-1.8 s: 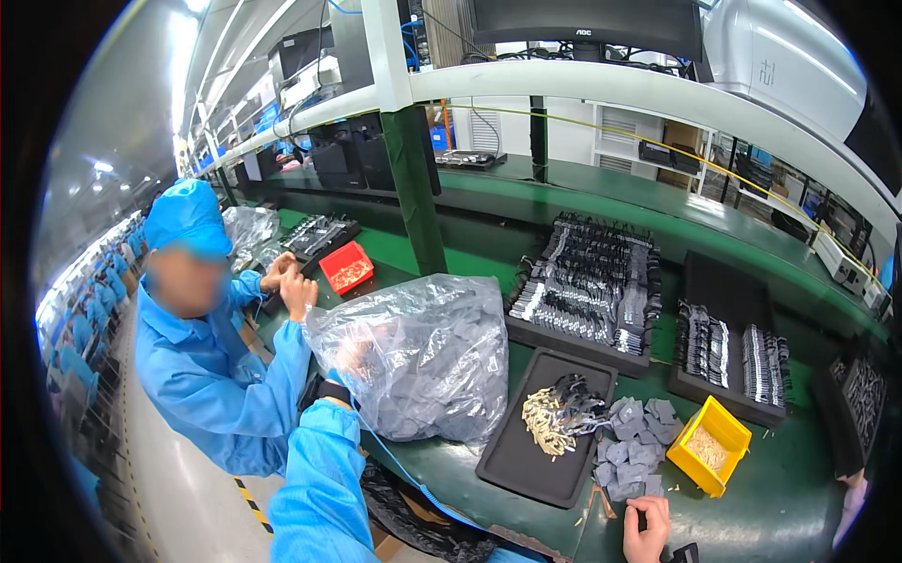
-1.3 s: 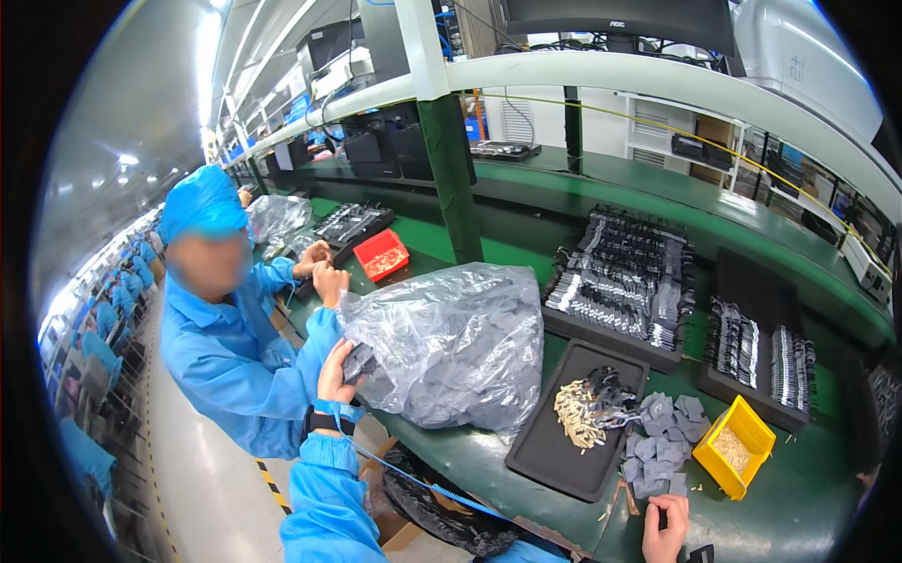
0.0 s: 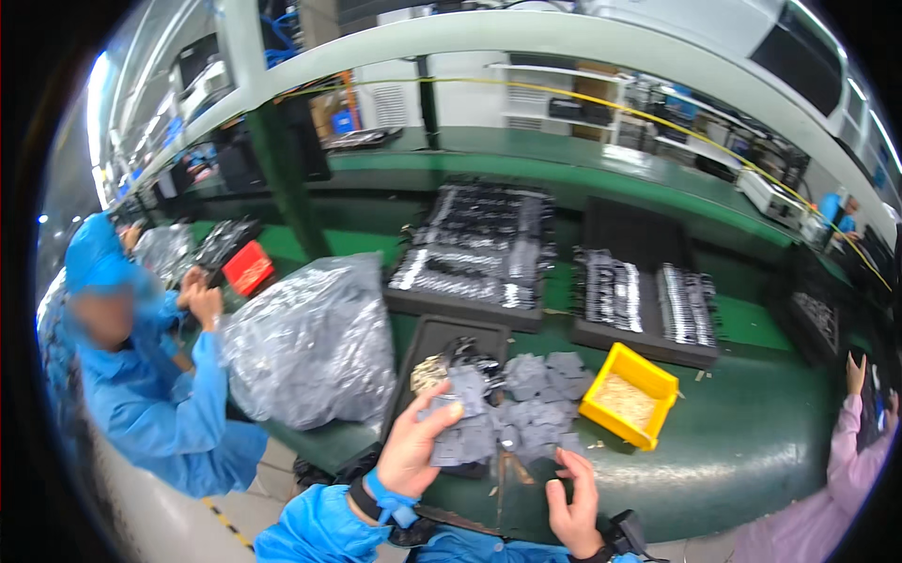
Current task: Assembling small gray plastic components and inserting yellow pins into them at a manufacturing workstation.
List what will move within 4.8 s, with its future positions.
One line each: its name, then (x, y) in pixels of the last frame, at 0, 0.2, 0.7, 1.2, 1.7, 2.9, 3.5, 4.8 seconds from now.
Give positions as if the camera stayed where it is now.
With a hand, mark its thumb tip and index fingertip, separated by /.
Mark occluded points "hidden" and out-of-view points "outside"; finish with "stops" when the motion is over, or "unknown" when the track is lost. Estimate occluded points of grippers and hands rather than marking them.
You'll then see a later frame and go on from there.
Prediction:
handful of gray pieces: (462, 422) (557, 423) (565, 430) (562, 440) (550, 449) hidden hidden hidden
left hand: (458, 408)/(452, 384) (565, 417)/(552, 390) (574, 427)/(563, 397) (553, 435)/(554, 404) (551, 550)/(561, 511) (444, 433)/(445, 420) (440, 427)/(433, 420) (452, 424)/(435, 417)
right hand: (550, 485)/(563, 453) (565, 481)/(598, 440) (563, 464)/(595, 432) (569, 468)/(599, 435) unknown

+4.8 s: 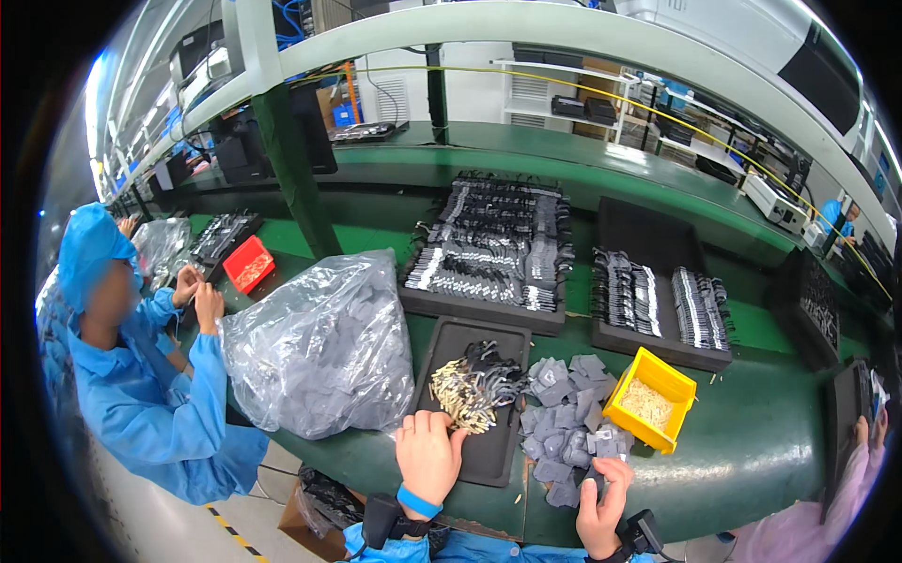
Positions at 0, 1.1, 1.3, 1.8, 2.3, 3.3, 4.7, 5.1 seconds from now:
black flex cable with yellow tip: hidden (587, 452) (603, 439) (607, 406) (601, 423) (619, 391) (608, 393) (611, 392)
left hand: (464, 432)/(448, 425) (565, 465)/(569, 450) (588, 447)/(592, 433) (593, 410)/(595, 403) (590, 432)/(594, 418) (605, 403)/(609, 394) stops
right hand: (588, 483)/(596, 468) (589, 454)/(587, 453) (605, 443)/(602, 446) (615, 412)/(622, 406) (608, 421)/(611, 413) (631, 405)/(633, 404) (617, 405)/(618, 397) (618, 405)/(620, 395)

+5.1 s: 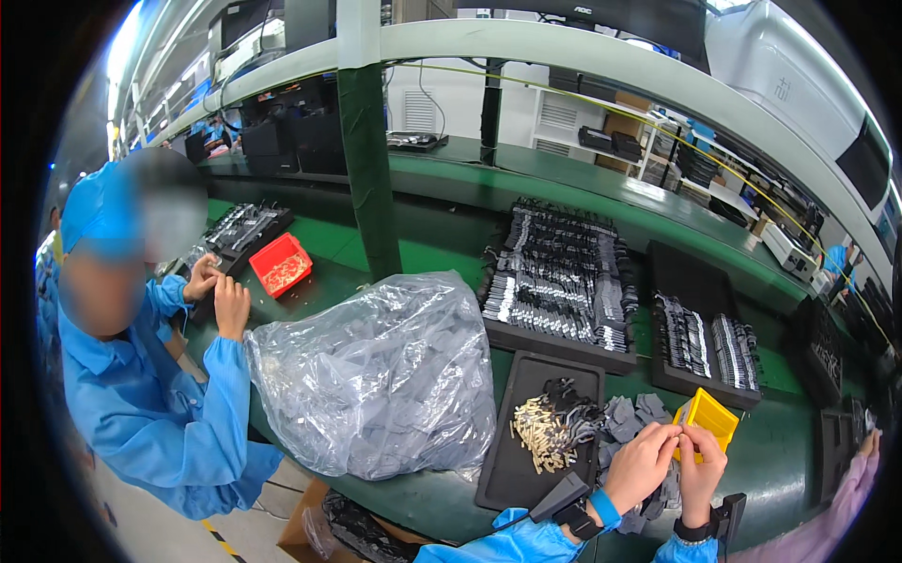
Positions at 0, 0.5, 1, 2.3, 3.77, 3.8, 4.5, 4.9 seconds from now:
black flex cable with yellow tip: (682, 426) (682, 426) (665, 425) (645, 426) (640, 413) (640, 413) (656, 422) (661, 429)
left hand: (674, 438)/(675, 427) (674, 439)/(676, 426) (658, 432)/(659, 420) (643, 435)/(646, 419) (636, 425)/(640, 407) (636, 425)/(640, 407) (637, 439)/(659, 416) (651, 438)/(659, 420)
right hand: (685, 437)/(688, 429) (686, 434)/(687, 427) (678, 430)/(685, 423) (719, 430)/(717, 423) (719, 428)/(720, 422) (716, 427)/(718, 421) (659, 427)/(662, 421) (667, 431)/(673, 430)

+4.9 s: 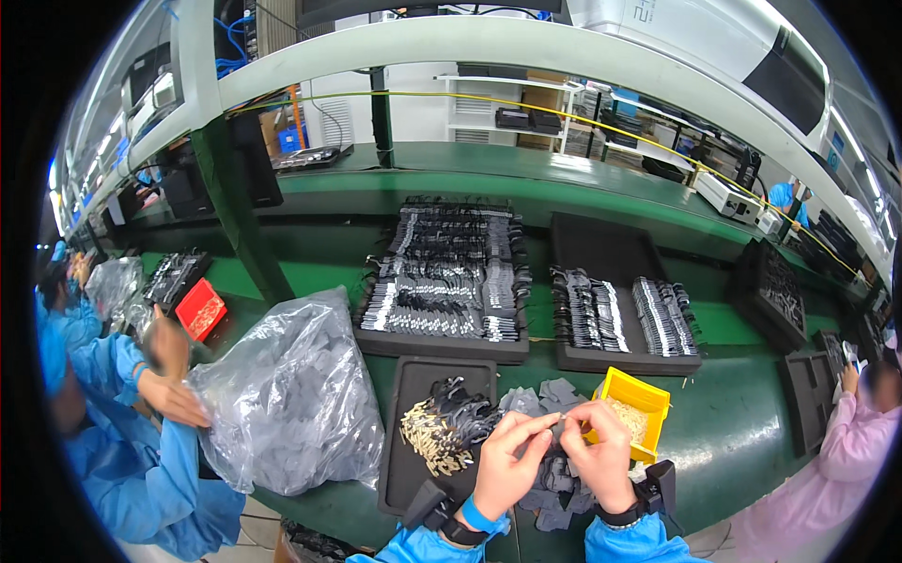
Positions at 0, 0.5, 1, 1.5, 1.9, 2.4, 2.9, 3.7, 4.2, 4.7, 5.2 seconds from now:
left hand: (547, 434)/(553, 415) (551, 436)/(553, 427) (565, 445)/(567, 426) (562, 457)/(567, 431) (559, 457)/(560, 429) (553, 460)/(562, 433) (567, 481)/(580, 459) (570, 487)/(579, 468) (571, 489)/(577, 472) stops
right hand: (568, 425)/(573, 423) (665, 409)/(666, 403) (580, 436)/(582, 431) (562, 431)/(568, 433) (558, 441)/(564, 440) (661, 415)/(668, 411) (659, 417)/(667, 409) (663, 408)/(672, 404) (651, 403)/(659, 400) (643, 400)/(652, 401) (659, 402)/(667, 403)

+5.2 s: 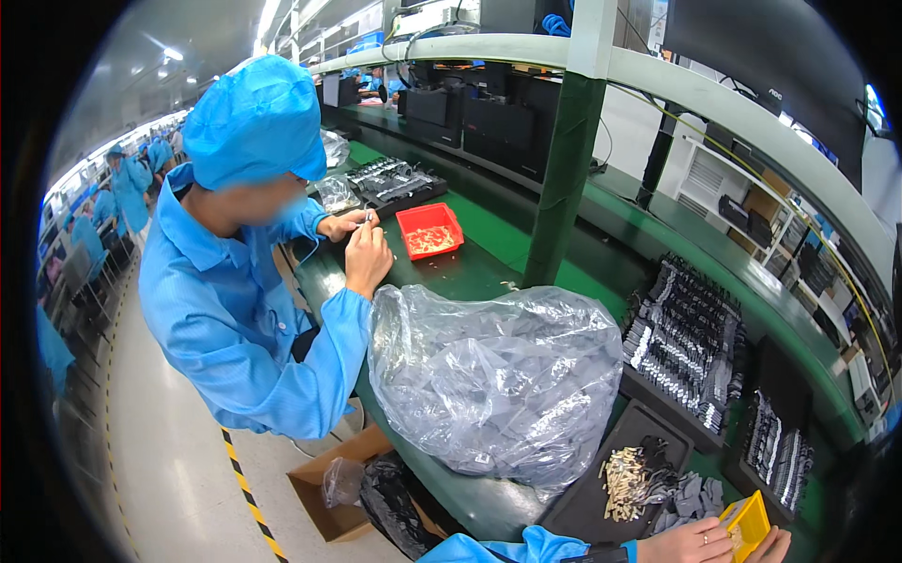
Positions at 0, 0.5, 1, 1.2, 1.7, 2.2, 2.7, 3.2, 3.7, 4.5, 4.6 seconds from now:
black flex cable with yellow tip: hidden hidden hidden (673, 547) outside outside outside outside outside outside outside
left hand: outside/(723, 556) (711, 559)/(729, 546) (706, 534)/(715, 526) (680, 546)/(685, 533) outside outside outside/(668, 555) outside outside outside outside
right hand: (774, 528)/(774, 532) (778, 541)/(778, 542) outside outside outside outside outside outside outside outside outside

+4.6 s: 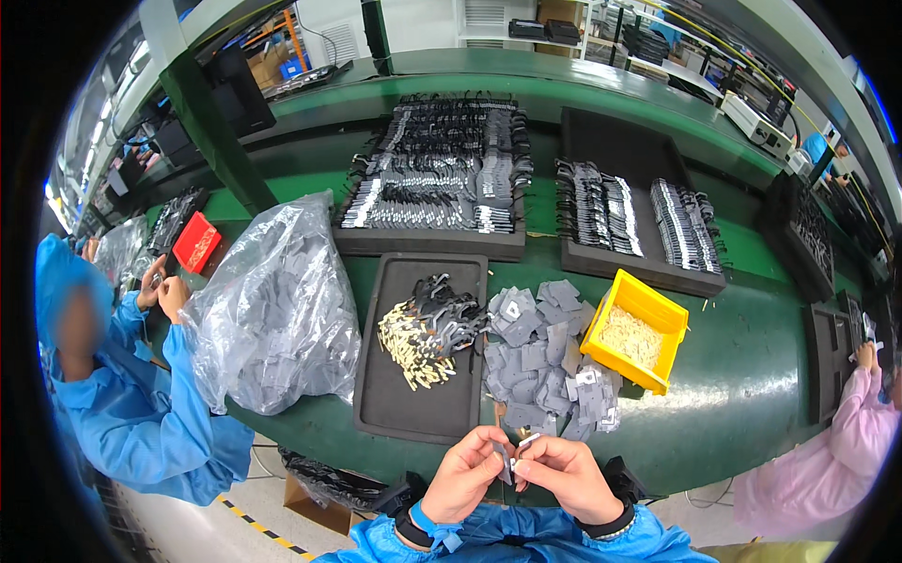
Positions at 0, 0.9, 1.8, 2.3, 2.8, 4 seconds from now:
black flex cable with yellow tip: (519, 456) (514, 451) (507, 467) (500, 469) stops
small gray sleeve piece: (503, 462) (479, 468) (493, 467) stops
left hand: (500, 454)/(506, 437) (503, 454)/(499, 452) (488, 463)/(497, 443) (486, 461)/(493, 447) stops
right hand: (522, 466)/(517, 470) (520, 455)/(520, 445) (516, 467)/(512, 469) (506, 466)/(506, 472) (503, 469)/(506, 476) (499, 470)/(503, 475)

